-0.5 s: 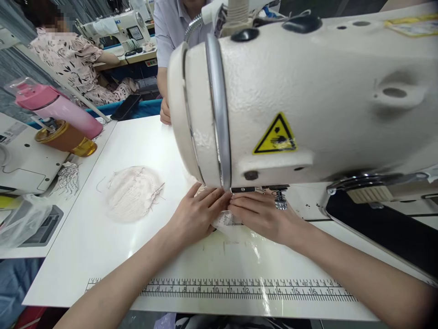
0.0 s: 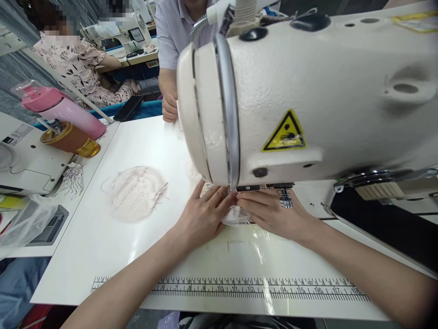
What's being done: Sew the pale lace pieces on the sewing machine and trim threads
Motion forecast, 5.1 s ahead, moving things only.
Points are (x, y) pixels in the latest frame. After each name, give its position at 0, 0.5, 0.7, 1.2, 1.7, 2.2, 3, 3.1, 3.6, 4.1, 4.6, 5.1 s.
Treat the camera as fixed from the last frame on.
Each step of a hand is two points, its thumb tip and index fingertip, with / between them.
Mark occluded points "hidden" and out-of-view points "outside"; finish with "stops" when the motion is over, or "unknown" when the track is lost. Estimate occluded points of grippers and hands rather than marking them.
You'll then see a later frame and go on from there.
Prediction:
pale lace piece: (229, 206) (225, 203) (223, 204) (224, 201) (226, 198) (227, 195) (220, 192) (220, 191) (214, 192) (211, 189) (220, 200) (222, 200)
left hand: (224, 211)/(236, 192) (213, 208)/(234, 196) (209, 205)/(230, 195) (213, 209)/(228, 192) (224, 210)/(229, 192) (228, 208)/(229, 189) (220, 201)/(223, 202) (217, 202)/(225, 202) (217, 207)/(217, 215) (224, 217)/(229, 213) (221, 217)/(234, 195) (222, 215)/(234, 194)
right hand: (248, 202)/(242, 207) (245, 203)/(233, 205) (242, 203)/(230, 205) (244, 204)/(236, 208) (245, 204)/(238, 201) (249, 199)/(239, 193) (244, 201)/(235, 203) (242, 202)/(235, 205) (229, 217)/(230, 217) (236, 217)/(231, 223) (235, 217)/(231, 223) (239, 215)/(233, 222)

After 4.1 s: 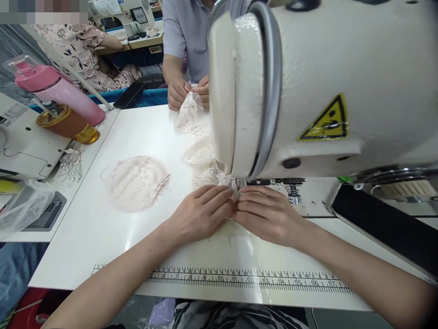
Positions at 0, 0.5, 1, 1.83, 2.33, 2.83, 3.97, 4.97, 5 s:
pale lace piece: (216, 183) (224, 193) (226, 194) (224, 188) (217, 182) (217, 182) (214, 177) stops
left hand: (228, 211)/(233, 207) (225, 210)/(238, 189) (226, 209)/(238, 189) (234, 206)/(240, 187) (229, 202)/(235, 197) (223, 196)/(231, 192) (227, 199)/(237, 185) (228, 195)/(235, 185) (228, 195)/(234, 185)
right hand: (239, 211)/(235, 216) (239, 211)/(234, 217) (243, 209)/(237, 216) (247, 198)/(250, 199) (247, 199)/(241, 201) (248, 195)/(240, 201) (258, 186)/(238, 180) (245, 196)/(242, 186) (245, 195)/(243, 186)

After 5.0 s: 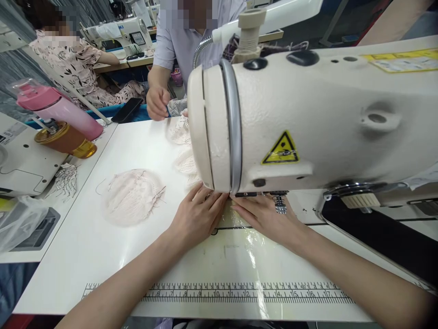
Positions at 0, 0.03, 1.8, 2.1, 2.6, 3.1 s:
pale lace piece: (133, 196) (133, 196) (130, 204) (130, 206) (86, 212) (99, 203)
left hand: (222, 206)/(228, 195) (222, 206)/(227, 195) (136, 209)/(140, 213) (136, 211)/(138, 214) (47, 192)/(62, 201) (65, 189)/(70, 188)

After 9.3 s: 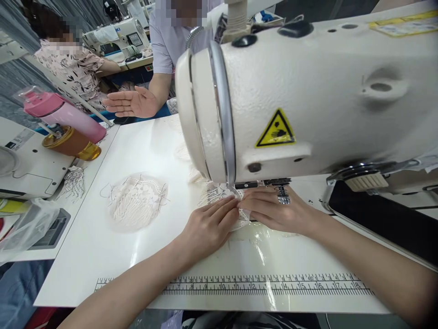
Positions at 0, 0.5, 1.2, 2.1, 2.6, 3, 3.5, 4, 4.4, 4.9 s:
pale lace piece: (219, 203) (218, 199) (218, 197) (219, 197) (218, 196) (217, 194) (215, 194) (214, 194) (216, 192) (219, 192)
left hand: (233, 218)/(240, 211) (230, 217)/(238, 213) (215, 208)/(223, 206) (226, 210)/(236, 193) (228, 208)/(236, 192) (220, 206)/(231, 195) (218, 206)/(230, 193) (222, 208)/(229, 192) (225, 209)/(230, 192) (230, 208)/(231, 190)
right hand: (249, 204)/(243, 204) (248, 204)/(243, 206) (240, 205)/(228, 209) unknown

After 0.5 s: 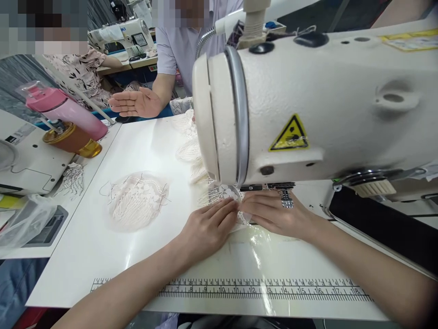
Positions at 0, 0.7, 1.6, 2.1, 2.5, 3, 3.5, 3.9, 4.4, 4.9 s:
left hand: (232, 220)/(240, 216) (217, 210)/(225, 208) (228, 212)/(238, 196) (230, 210)/(238, 194) (222, 208)/(233, 197) (220, 208)/(233, 195) (224, 210)/(231, 194) (227, 211)/(232, 194) (231, 211)/(233, 192) (222, 212)/(235, 198)
right hand: (250, 207)/(245, 208) (241, 208)/(230, 212) unknown

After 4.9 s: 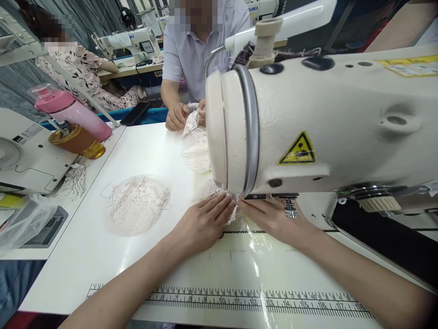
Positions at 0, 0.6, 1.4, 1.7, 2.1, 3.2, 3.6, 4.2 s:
pale lace piece: (219, 199) (217, 198) (216, 196) (216, 195) (218, 192) (212, 190) (211, 190) (211, 183)
left hand: (224, 219)/(236, 204) (223, 214)/(234, 201) (228, 210)/(234, 199) (230, 211)/(234, 197) (231, 211)/(236, 196) (234, 211)/(233, 197) (237, 215)/(232, 195) (219, 211)/(220, 189)
right hand: (256, 205)/(239, 201) (249, 209)/(236, 211) (251, 207)/(237, 210) (249, 204)/(238, 205) (254, 202)/(240, 201) (242, 212)/(235, 198) (245, 208)/(237, 196) unknown

